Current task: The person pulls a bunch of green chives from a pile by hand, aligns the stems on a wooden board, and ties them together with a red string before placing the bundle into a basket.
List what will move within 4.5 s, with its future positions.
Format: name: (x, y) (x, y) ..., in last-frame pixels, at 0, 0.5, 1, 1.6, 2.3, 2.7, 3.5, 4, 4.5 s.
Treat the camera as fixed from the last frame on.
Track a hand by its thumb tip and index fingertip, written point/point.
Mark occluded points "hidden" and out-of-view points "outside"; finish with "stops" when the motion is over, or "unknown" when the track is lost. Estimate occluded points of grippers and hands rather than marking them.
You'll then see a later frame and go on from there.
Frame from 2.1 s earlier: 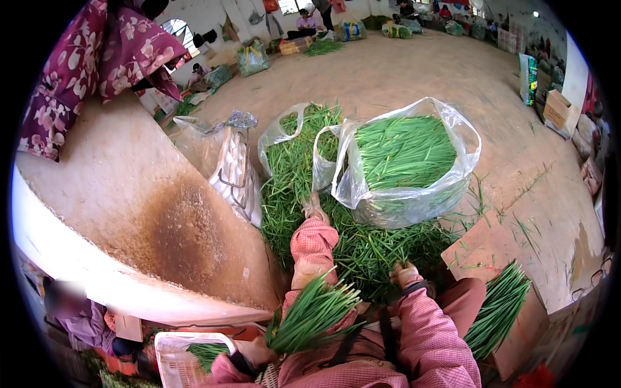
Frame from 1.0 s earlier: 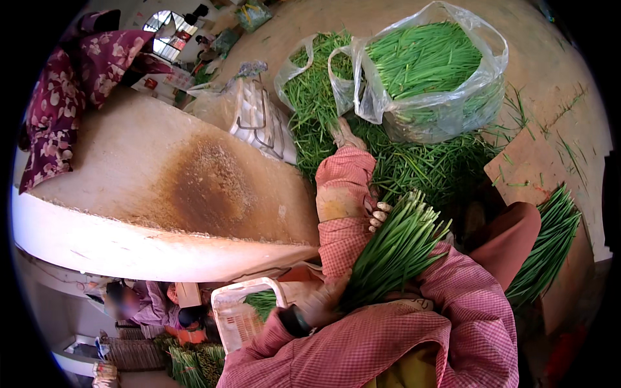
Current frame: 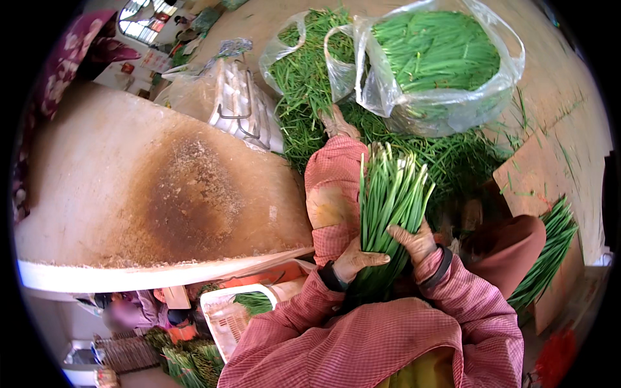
bunch of green chives: (386, 223) (311, 213) (350, 184) (357, 211) (362, 218) (366, 227) (362, 235) (365, 233) (363, 228)
left hand: (385, 257)/(391, 239) (330, 220)/(344, 204) (379, 237)/(384, 222) (365, 265)/(366, 243) (348, 257)/(344, 238) (340, 256)/(334, 230) (332, 261)/(330, 236) (334, 259)/(332, 236) (347, 259)/(335, 238)
right hand: (393, 231)/(399, 209) (300, 214)/(287, 178) (354, 178)/(358, 161) (375, 209)/(385, 155) (458, 179)/(478, 141) (399, 205)/(401, 195) (430, 179)/(430, 170) (406, 219)/(412, 203) (404, 221)/(410, 211)

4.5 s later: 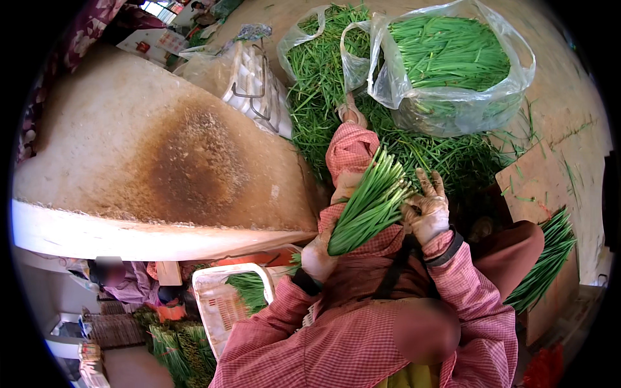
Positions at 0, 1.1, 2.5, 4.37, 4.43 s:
bunch of green chives: (364, 213) (359, 234) (388, 244) (388, 255) (388, 255)
left hand: (345, 243)/(335, 221) (342, 286)/(354, 267) (356, 252)/(365, 204) (394, 243)/(415, 228) (396, 239)/(417, 221)
right hand: (405, 207)/(413, 198) (415, 222)/(421, 203) (413, 181)/(378, 184) (399, 223)/(398, 187) (393, 223)/(391, 195)

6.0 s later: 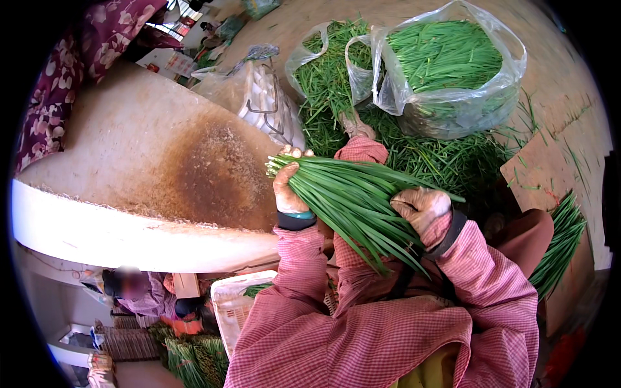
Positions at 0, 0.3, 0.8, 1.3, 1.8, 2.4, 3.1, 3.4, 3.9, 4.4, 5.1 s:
bunch of green chives: (354, 199) (357, 205) (372, 219) (372, 224) (353, 180) (369, 186) (378, 187) (376, 185) (371, 189) (374, 199) (371, 209)
left hand: (295, 167)/(286, 151) (293, 182)/(286, 163) (316, 181)/(310, 163) (329, 182)/(323, 165) (274, 175)/(273, 170) (290, 182)/(292, 178) (307, 197)/(316, 190) (308, 195)/(315, 189) (308, 198)/(314, 193) (307, 202)/(313, 198) (307, 203)/(315, 198)
right hand: (395, 210)/(398, 204) (443, 183)/(438, 173) (447, 152)/(441, 153) (394, 203)/(394, 196) (491, 176)/(496, 153) (430, 229)/(432, 217) (437, 245)/(443, 225) (403, 221)/(404, 229) (394, 206)/(400, 218) (357, 293)/(358, 300) (473, 141)/(467, 154)

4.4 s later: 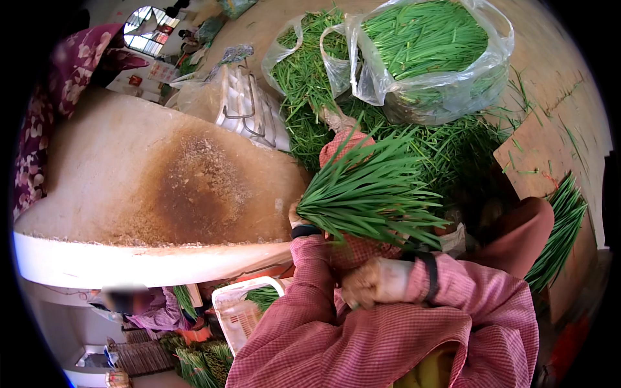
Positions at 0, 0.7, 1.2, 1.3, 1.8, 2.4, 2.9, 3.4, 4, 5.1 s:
bunch of green chives: (367, 192) (364, 203) (357, 206) (357, 197) (361, 197) (365, 198) (271, 144) (347, 209) stops
left hand: (297, 201)/(303, 196) (298, 202)/(306, 196) (299, 198)/(307, 194) (294, 202)/(300, 197) (293, 195)/(299, 188) (299, 195)/(303, 191) (244, 138)/(223, 115) (408, 269)/(406, 265) (406, 273)/(407, 263) (406, 271)/(411, 263)
right hand: (349, 301)/(352, 306) (467, 130)/(462, 146) (362, 270)/(369, 278) (438, 303)/(447, 307) (410, 209)/(411, 204) (388, 201)/(385, 210) (449, 204)/(456, 180) (434, 216)/(432, 206) (400, 203)/(395, 158) (386, 191)/(376, 168)

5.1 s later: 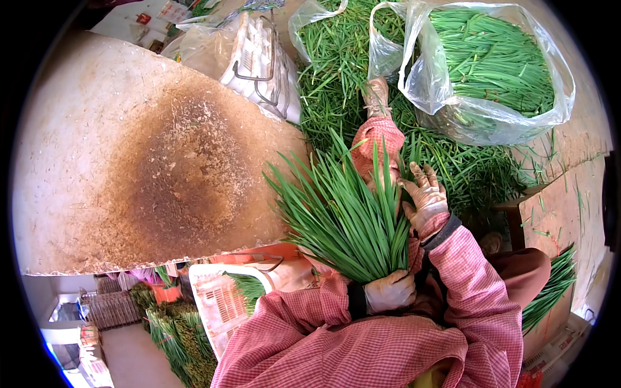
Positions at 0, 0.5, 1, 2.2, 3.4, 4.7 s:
right hand: (406, 209)/(402, 181) (434, 155)/(442, 140) (436, 165)/(436, 150) (412, 185)/(413, 176) (440, 128)/(436, 127) (374, 187)/(375, 172)

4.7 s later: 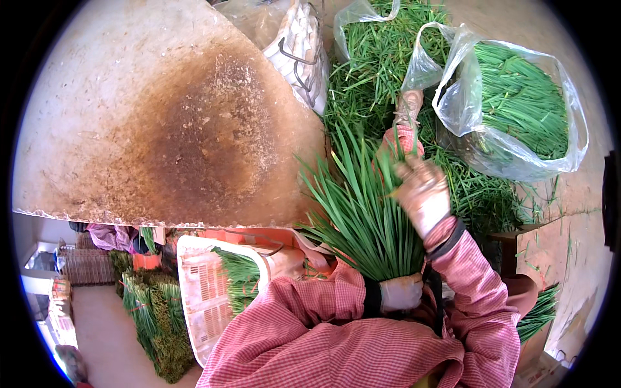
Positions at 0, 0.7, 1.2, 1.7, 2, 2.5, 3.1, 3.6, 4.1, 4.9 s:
bunch of green chives: (371, 215) (379, 216) (371, 220) (375, 217) (377, 216) (376, 218) (382, 217) (389, 219) (379, 222) (383, 222)
left hand: (408, 301)/(407, 296) (408, 299)/(408, 294) (409, 298)/(409, 292) (408, 300)/(408, 295) (409, 299)/(409, 295) (411, 302)/(410, 297) (415, 299)/(413, 292) (430, 295)/(429, 298) (418, 295)/(416, 289) (429, 296)/(428, 287)
right hand: (396, 190)/(399, 176) (465, 145)/(462, 123) (383, 208)/(384, 188) (478, 136)/(495, 113) (437, 173)/(414, 153) (428, 206)/(425, 198) (409, 161)/(400, 152) (396, 119)/(391, 113) (383, 175)/(384, 163) (401, 181)/(402, 172)

